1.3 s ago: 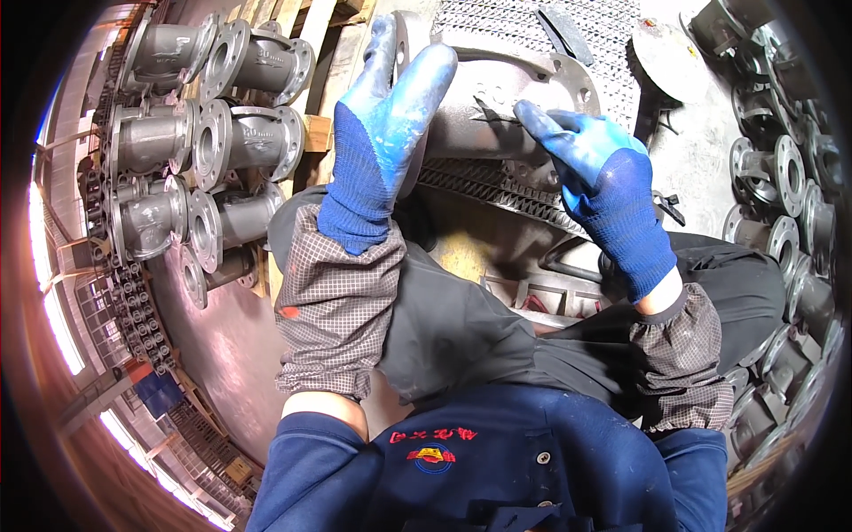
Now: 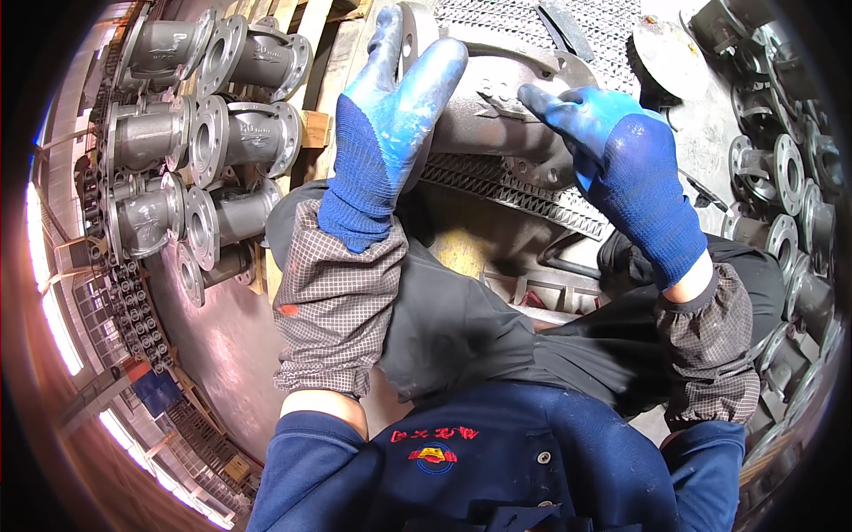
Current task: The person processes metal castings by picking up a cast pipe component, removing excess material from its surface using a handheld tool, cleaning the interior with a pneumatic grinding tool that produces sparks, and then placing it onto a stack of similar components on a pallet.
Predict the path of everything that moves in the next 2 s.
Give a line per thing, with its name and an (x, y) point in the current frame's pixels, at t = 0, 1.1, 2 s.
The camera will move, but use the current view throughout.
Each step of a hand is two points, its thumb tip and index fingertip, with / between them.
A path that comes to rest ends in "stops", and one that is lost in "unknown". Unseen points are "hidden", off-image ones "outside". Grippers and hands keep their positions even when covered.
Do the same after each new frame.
right hand: (570, 131)/(529, 96) (545, 96)/(551, 40) (496, 57)/(545, 21)

